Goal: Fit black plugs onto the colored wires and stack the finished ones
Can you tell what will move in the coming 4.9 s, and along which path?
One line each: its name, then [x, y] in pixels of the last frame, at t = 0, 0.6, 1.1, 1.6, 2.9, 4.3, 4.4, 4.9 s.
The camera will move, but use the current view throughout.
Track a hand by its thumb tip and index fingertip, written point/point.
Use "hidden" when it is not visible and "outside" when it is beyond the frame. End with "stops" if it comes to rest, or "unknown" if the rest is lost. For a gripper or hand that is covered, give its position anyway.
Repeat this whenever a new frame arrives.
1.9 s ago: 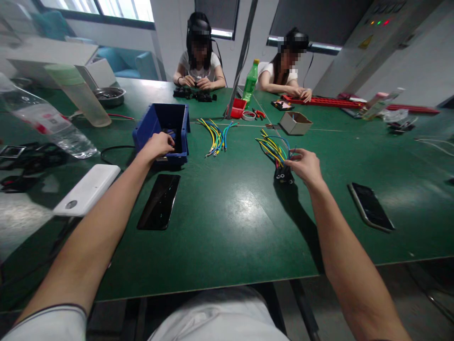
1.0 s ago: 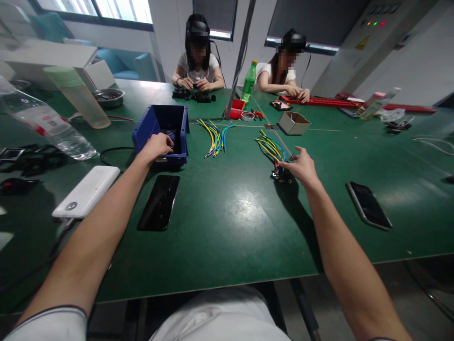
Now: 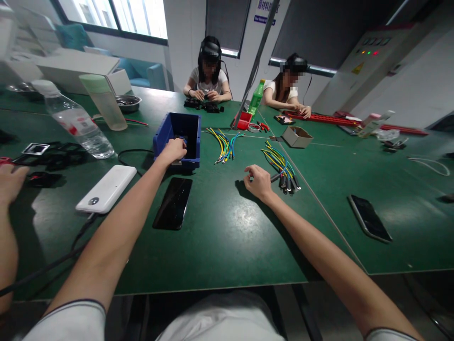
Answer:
blue wire with metal terminal: [233, 143] [233, 143] [233, 143] [235, 143] [242, 145] [262, 165] [264, 165] [267, 167]
left hand: [185, 154]/[186, 149] [187, 153]/[187, 150] [187, 154]/[188, 150] [186, 155]/[187, 151] [187, 152]/[186, 149] [188, 151]/[188, 148] [189, 146]/[188, 144] [193, 146]/[191, 139]
right hand: [248, 177]/[244, 173] [238, 153]/[237, 150] [234, 152]/[237, 152] [236, 153]/[240, 154] [239, 154]/[240, 161] [251, 179]/[253, 179] [252, 179]/[255, 178] [255, 180]/[258, 181]

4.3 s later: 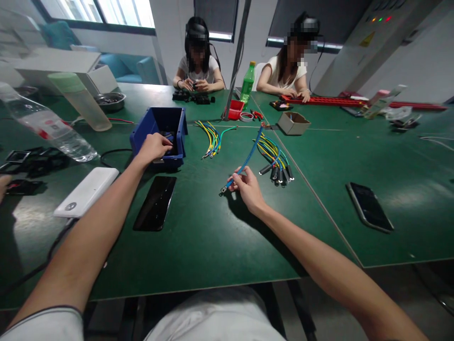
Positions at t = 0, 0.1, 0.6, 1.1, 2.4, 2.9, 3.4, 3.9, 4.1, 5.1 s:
blue wire with metal terminal: [249, 157] [252, 157] [257, 159] [257, 162] [253, 167] [253, 171] [259, 173] [260, 173] [261, 173] [255, 174]
black plug sleeve: hidden [171, 140] [169, 137] [209, 192] [207, 200] [206, 194] stops
left hand: [171, 148]/[172, 145] [171, 142]/[171, 140] [170, 142]/[168, 135] [206, 191]/[211, 187] [207, 203]/[210, 201] [204, 198]/[207, 196] stops
right hand: [233, 174]/[237, 174] [235, 173]/[239, 172] [236, 175]/[241, 175] [235, 176]/[240, 175] [231, 180]/[237, 179] [230, 183]/[237, 181] [230, 183]/[238, 182] [228, 184]/[237, 182] [228, 185]/[236, 183] [225, 186]/[233, 184]

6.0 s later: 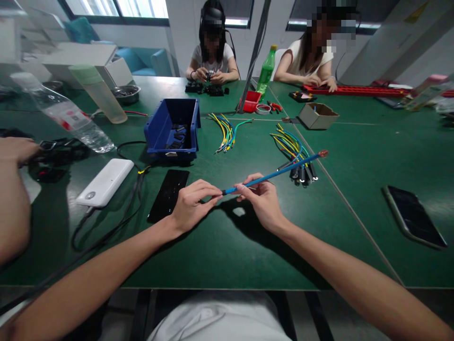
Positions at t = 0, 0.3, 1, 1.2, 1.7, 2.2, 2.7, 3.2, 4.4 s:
blue wire with metal terminal: [277, 173] [277, 174] [271, 175] [271, 176] [269, 175] [267, 176] stops

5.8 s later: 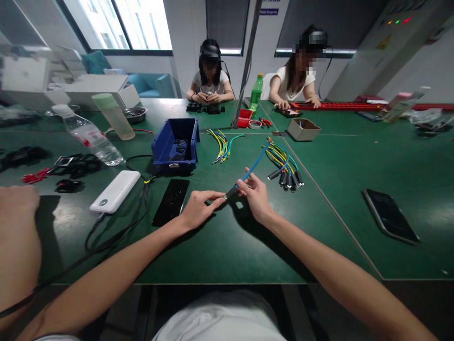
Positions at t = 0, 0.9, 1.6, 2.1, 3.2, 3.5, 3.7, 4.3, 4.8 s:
blue wire with metal terminal: [253, 168] [282, 141] [292, 151] [286, 153] [289, 157] stops
black plug sleeve: [232, 191] [277, 172] [290, 177] [290, 178] hidden hidden hidden hidden hidden
left hand: [223, 200]/[226, 195] [187, 151]/[188, 144] [183, 158]/[186, 153] [183, 158]/[187, 155] [184, 156]/[190, 153] [184, 156]/[191, 154] stops
right hand: [238, 181]/[243, 167] [280, 160]/[279, 152] [291, 168]/[293, 163] [290, 168]/[293, 165] [248, 169]/[251, 172] [235, 163]/[239, 166] [228, 158]/[233, 160] [227, 155]/[234, 154] [232, 158]/[237, 161]

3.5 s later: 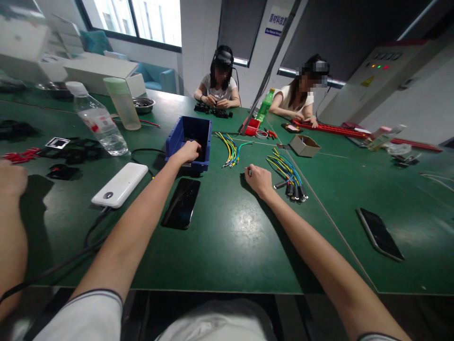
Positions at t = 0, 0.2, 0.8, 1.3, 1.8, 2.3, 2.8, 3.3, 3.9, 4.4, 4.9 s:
green wire with yellow-collared terminal: [240, 147] [240, 147] [240, 147] [241, 151] [260, 156] [269, 172] [271, 174] [273, 173] [275, 172] [277, 175] [283, 177]
black plug sleeve: hidden hidden hidden hidden hidden hidden [198, 148] [198, 139] [227, 179] [237, 209] [234, 206]
left hand: [196, 156]/[202, 155] [195, 156]/[202, 155] [194, 157]/[201, 157] [193, 157]/[202, 158] [195, 157]/[203, 157] [198, 154]/[201, 155] [196, 156]/[200, 155] [199, 141]/[198, 139] [230, 182]/[230, 177] [238, 212]/[244, 209] [238, 210]/[240, 204]
right hand: [247, 170]/[249, 172] [241, 163]/[243, 165] [238, 161]/[243, 160] [242, 164]/[246, 167] [254, 167]/[258, 173] [253, 183]/[256, 185] [257, 185]/[258, 187] [260, 185]/[259, 186] [262, 184]/[261, 186] [262, 184]/[264, 186] [259, 188]/[267, 187]

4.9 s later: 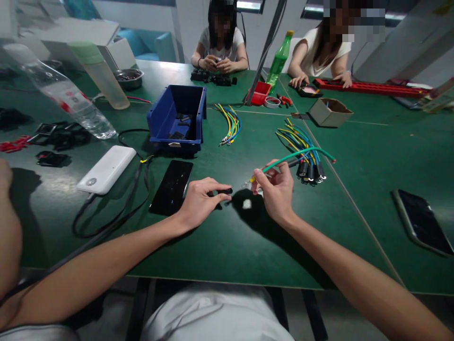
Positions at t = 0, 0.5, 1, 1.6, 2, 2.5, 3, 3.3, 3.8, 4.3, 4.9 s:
green wire with yellow-collared terminal: [292, 154] [308, 164] [312, 175] [309, 179] [304, 178] [300, 176] [296, 176] [297, 176] [283, 174] [290, 174] [290, 175]
right hand: [256, 170]/[268, 168] [253, 176]/[268, 175] [249, 183]/[264, 181] [247, 185]/[261, 182] [247, 185]/[260, 183] [245, 184]/[258, 181] [244, 185]/[258, 182] [242, 187]/[257, 183] [249, 180]/[253, 180] [248, 180]/[256, 179] [246, 183]/[252, 183]

